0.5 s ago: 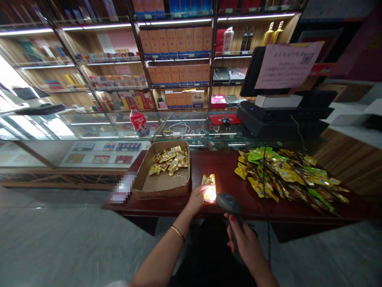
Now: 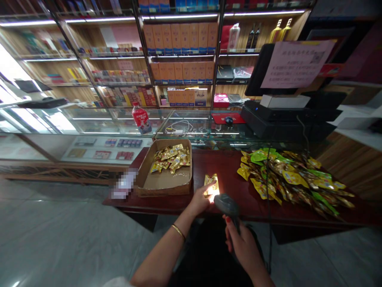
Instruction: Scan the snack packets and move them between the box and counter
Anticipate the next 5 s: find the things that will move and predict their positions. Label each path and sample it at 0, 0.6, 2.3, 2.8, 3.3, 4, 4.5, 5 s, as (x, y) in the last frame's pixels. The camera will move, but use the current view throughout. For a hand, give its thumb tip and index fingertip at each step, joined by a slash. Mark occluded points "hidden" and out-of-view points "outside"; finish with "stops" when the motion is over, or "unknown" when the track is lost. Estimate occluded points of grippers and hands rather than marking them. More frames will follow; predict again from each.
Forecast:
gold snack packet: hidden hidden hidden hidden (207, 173) (212, 190) stops
left hand: (215, 197)/(216, 182) (217, 195)/(218, 186) (266, 159)/(267, 155) (185, 158)/(182, 152) (207, 172)/(206, 161) (214, 196)/(211, 177) (217, 197)/(214, 177) (214, 194)/(213, 180)
right hand: (227, 217)/(225, 231) (232, 224)/(232, 236) unknown

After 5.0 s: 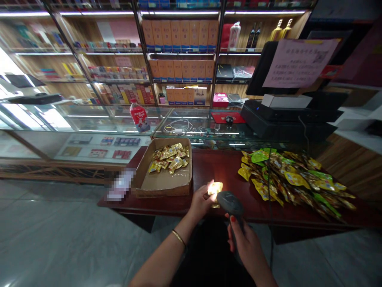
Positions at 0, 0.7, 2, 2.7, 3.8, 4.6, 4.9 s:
handheld barcode scanner: (230, 206) (226, 202) (243, 188) (242, 188) (235, 205) (243, 187) (245, 187)
gold snack packet: hidden hidden hidden hidden (215, 189) (252, 148) hidden
left hand: (215, 195)/(214, 181) (215, 195)/(214, 181) (249, 148)/(249, 145) (179, 163)/(178, 159) (220, 198)/(213, 175) (256, 152)/(253, 144) (246, 153)/(247, 149)
right hand: (231, 218)/(228, 231) (228, 212)/(222, 221) (243, 199)/(238, 198) (241, 198)/(236, 194) (236, 221)/(229, 219) (247, 195)/(238, 195) (247, 196)/(239, 194)

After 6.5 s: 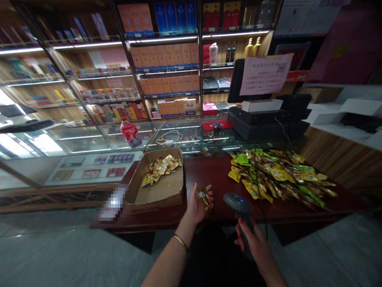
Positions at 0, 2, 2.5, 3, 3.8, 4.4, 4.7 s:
handheld barcode scanner: (238, 205) hidden hidden hidden (233, 221) (223, 214) (225, 215)
gold snack packet: hidden hidden hidden (196, 182) (205, 194) stops
left hand: (199, 184)/(210, 187) (227, 153)/(229, 149) (172, 168)/(176, 163) (195, 172)/(194, 171) (206, 189)/(205, 186) (206, 190)/(203, 181) (205, 189)/(209, 186)

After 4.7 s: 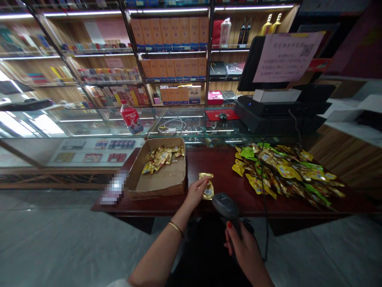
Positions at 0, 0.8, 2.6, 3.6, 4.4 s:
handheld barcode scanner: (226, 208) (235, 180) (243, 198) (235, 189) (237, 180)
gold snack packet: (207, 187) (252, 144) hidden hidden hidden
gold snack packet: hidden hidden (210, 188) (209, 185) (259, 145)
left hand: (207, 182)/(210, 178) (250, 149)/(256, 141) (213, 192)/(204, 172) (212, 188)/(201, 169) (260, 147)/(259, 138)
right hand: (227, 224)/(224, 229) (238, 188)/(232, 190) (243, 212)/(236, 208) (234, 201)/(234, 203) (239, 187)/(233, 190)

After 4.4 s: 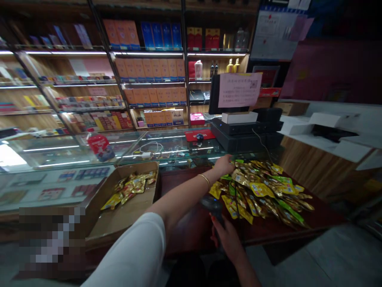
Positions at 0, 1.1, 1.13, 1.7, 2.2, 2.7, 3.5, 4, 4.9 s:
handheld barcode scanner: (213, 207) (214, 209) (214, 208) (214, 218) (206, 246) (196, 243) (192, 238) (192, 238) (210, 204)
gold snack packet: hidden hidden hidden (157, 193) (180, 224) (183, 222) (182, 223) (181, 224) (187, 204)
left hand: (234, 167)/(233, 158) (143, 194)/(144, 186) (143, 194)/(144, 185) (157, 198)/(159, 189) (184, 229)/(176, 205) (186, 228)/(179, 206) (184, 232)/(183, 211) (181, 228)/(181, 210) (184, 205)/(180, 190)
right hand: (214, 216)/(210, 220) (212, 219)/(210, 218) (212, 219)/(210, 218) (210, 234)/(212, 236) (206, 270)/outside (195, 264)/(192, 261) (191, 256)/(192, 256) (190, 260)/(193, 269) (208, 214)/(206, 211)

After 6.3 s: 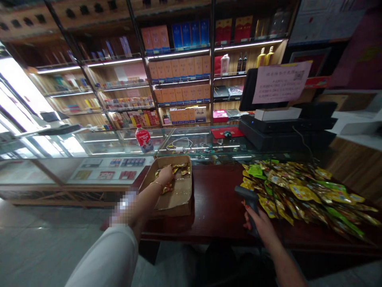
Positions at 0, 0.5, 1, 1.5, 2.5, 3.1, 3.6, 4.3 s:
handheld barcode scanner: (247, 197) (247, 200) (239, 231) (232, 229) (244, 209) (236, 202) (235, 201) (251, 226)
yellow snack packet: hidden (199, 182) (214, 197) (213, 198) (275, 171) hidden hidden hidden
gold snack packet: hidden (182, 164) (182, 164) (182, 164) (182, 164) hidden hidden (220, 214)
left hand: (177, 174)/(174, 173) (198, 188)/(190, 174) (216, 209)/(215, 200) (216, 212)/(215, 196) (277, 177)/(278, 168) (192, 162)/(195, 159) unknown
right hand: (245, 206)/(242, 204) (243, 210)/(241, 207) (237, 251)/(237, 253) (231, 247)/(229, 246) (240, 203)/(239, 212) (237, 209)/(236, 215) (235, 208)/(234, 211) (252, 245)/(246, 238)

